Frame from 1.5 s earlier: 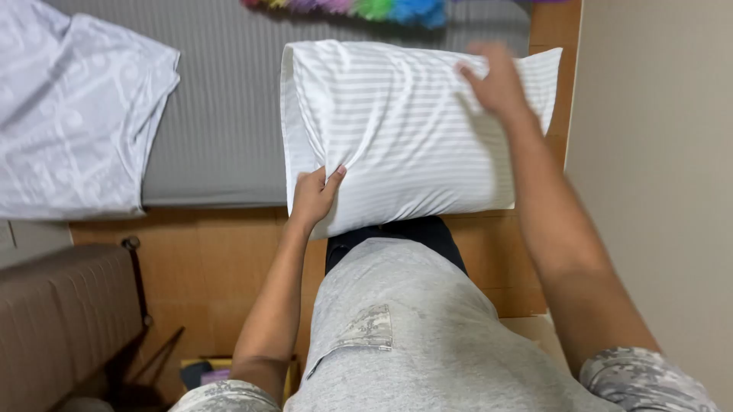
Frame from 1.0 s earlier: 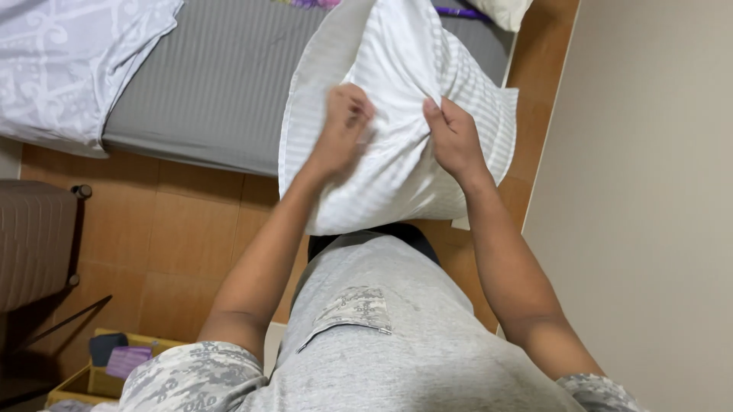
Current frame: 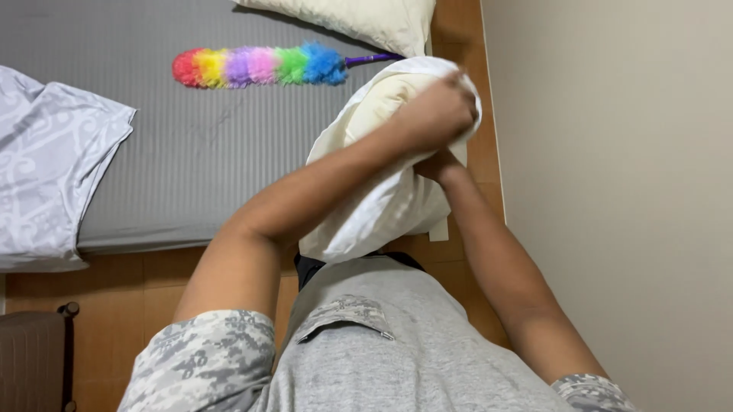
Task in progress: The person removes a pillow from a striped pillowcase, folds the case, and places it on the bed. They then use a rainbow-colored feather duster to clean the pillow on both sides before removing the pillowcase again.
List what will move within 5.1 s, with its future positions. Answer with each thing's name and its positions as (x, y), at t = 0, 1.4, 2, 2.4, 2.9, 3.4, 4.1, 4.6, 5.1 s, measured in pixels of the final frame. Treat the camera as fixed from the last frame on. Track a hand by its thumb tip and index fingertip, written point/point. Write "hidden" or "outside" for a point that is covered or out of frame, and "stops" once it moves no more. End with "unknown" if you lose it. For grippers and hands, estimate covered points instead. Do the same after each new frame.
white striped pillowcase: (384, 195) (406, 127) (442, 132) (431, 141) (244, 88) (233, 92) (344, 201) (373, 211) (374, 159)
cream pillow: (378, 114) (344, 83) (382, 100) (353, 100) (298, 127) (247, 174) (252, 113) (295, 122) (290, 169)
left hand: (461, 124)/(460, 123) (360, 152)/(345, 142) (357, 65)/(351, 99) (280, 71)/(304, 64) (253, 184)/(245, 199) (137, 185)/(127, 202) (325, 143)/(319, 123) (287, 93)/(296, 90) (184, 86)/(194, 112)
right hand: (397, 153)/(404, 119) (412, 105)/(387, 99) (445, 156)/(434, 155) (433, 166)/(428, 166) (367, 158)/(367, 159) (284, 61)/(304, 53) (366, 100)/(333, 110) (410, 177)/(399, 183) (392, 190)/(389, 194)

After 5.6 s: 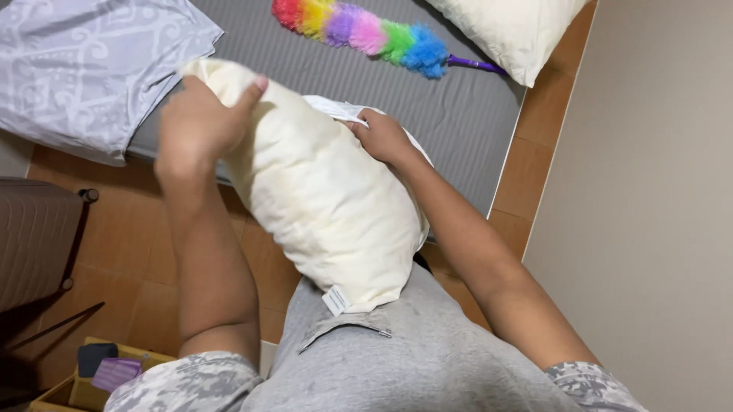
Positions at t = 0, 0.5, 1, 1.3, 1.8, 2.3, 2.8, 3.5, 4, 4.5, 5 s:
white striped pillowcase: (344, 112) (460, 118) (469, 159) (466, 167) (459, 156) (435, 157) (391, 160) (447, 178) (434, 169) (425, 195) (486, 180)
cream pillow: (326, 189) (338, 175) (359, 151) (355, 154) (349, 142) (320, 167) (301, 185) (324, 225) (334, 229) (276, 205) (340, 170)
right hand: (348, 124)/(355, 117) (419, 142)/(407, 128) (459, 176)/(452, 178) (484, 134)/(482, 129) (463, 161)/(458, 163) (442, 162)/(432, 169) (394, 127)/(386, 135) (443, 205)/(443, 201) (436, 162)/(439, 162) (400, 170)/(382, 170) (548, 178)/(543, 182)

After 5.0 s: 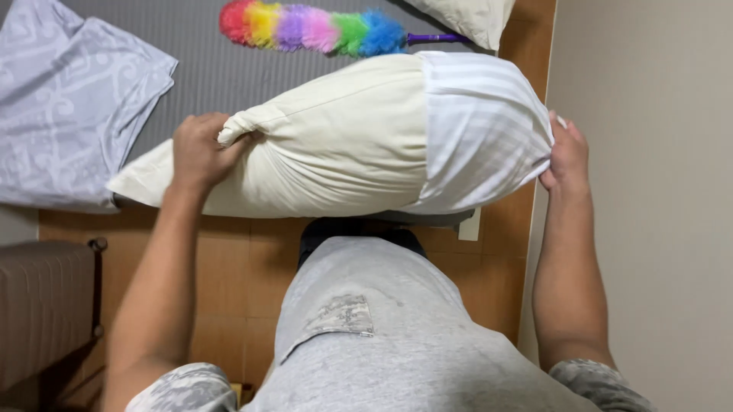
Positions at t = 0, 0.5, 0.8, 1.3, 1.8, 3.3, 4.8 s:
white striped pillowcase: (481, 132) (558, 75) (527, 146) (516, 107) (484, 112) (453, 140) outside
cream pillow: (326, 143) (256, 46) (289, 13) outside stops
left hand: (256, 136)/(234, 130) outside unknown
right hand: (544, 117)/(539, 122) (694, 101)/(668, 77) (547, 157)/(545, 133) (493, 131)/(474, 114) (482, 144)/(512, 139) (522, 200)/(519, 200) outside

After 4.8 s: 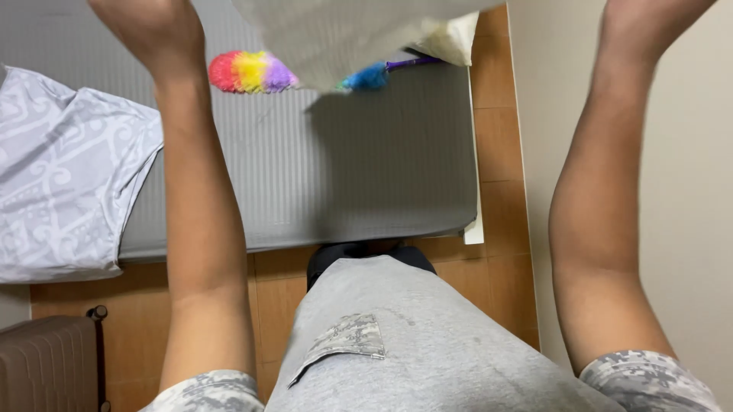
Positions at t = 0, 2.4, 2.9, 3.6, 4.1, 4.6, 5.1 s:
white striped pillowcase: (349, 34) (123, 133) (77, 147) (62, 161) (161, 211) (168, 199) (167, 179)
right hand: outside (71, 160)/(61, 155) outside (71, 256)/(68, 264) (140, 330)/(153, 326) (186, 260)/(197, 262) (211, 156)/(223, 152)

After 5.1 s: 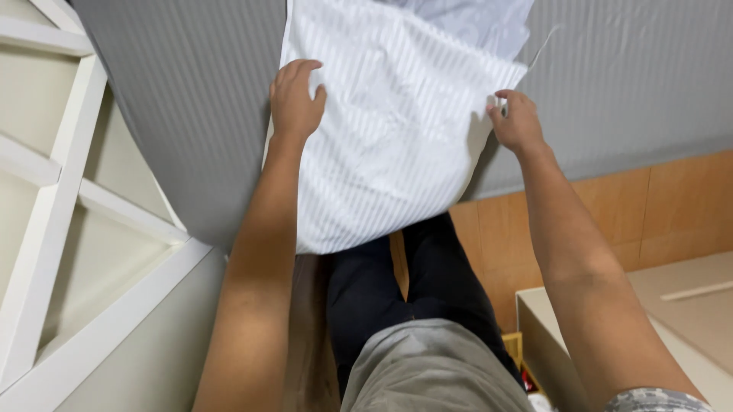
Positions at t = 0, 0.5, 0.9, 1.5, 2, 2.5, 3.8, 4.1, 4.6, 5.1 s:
white striped pillowcase: (384, 126) (369, 149) (369, 140) (365, 140) (363, 137) (364, 132) (371, 133) (367, 128) (387, 137) (332, 135)
lavender patterned pillowcase: (475, 23) (475, 23) (475, 23) (397, 30) (411, 28) (411, 28) (399, 32) (411, 31) outside (413, 13)
left hand: (319, 86)/(315, 63) (320, 21)/(321, 18) (311, 22)/(292, 1) (296, 26)/outside (266, 3)/(247, 16) (256, 11)/(257, 8) (288, 0)/outside outside outside unknown
right hand: (491, 104)/(502, 91) (472, 88)/(475, 89) (478, 78)/(485, 67) (489, 98)/(504, 91) (491, 79)/(495, 83) (498, 58)/(500, 61) (500, 60)/(508, 49) (504, 59)/(509, 58) outside unknown

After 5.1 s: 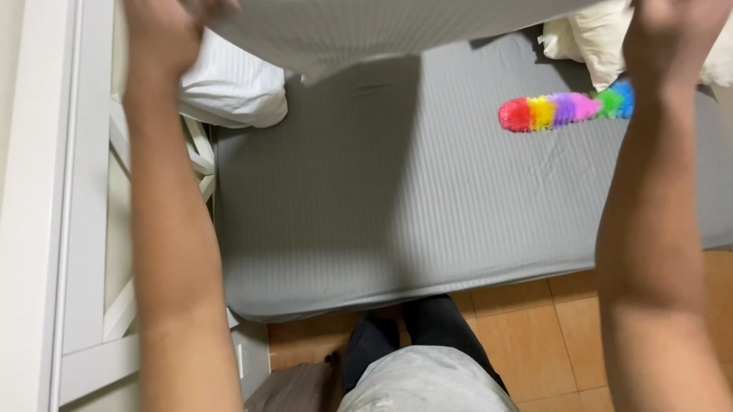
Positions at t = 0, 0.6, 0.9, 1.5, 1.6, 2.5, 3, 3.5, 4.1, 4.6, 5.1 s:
white striped pillowcase: (326, 215) (295, 229) (288, 241) (274, 249) (274, 249) (274, 249) hidden hidden hidden hidden hidden
lavender patterned pillowcase: (375, 153) (371, 178) (364, 189) (368, 105) stops
pillow in white striped case: (235, 86) (235, 86) (235, 86) (235, 86) (235, 86) outside (205, 98) (557, 148) outside outside (667, 82)

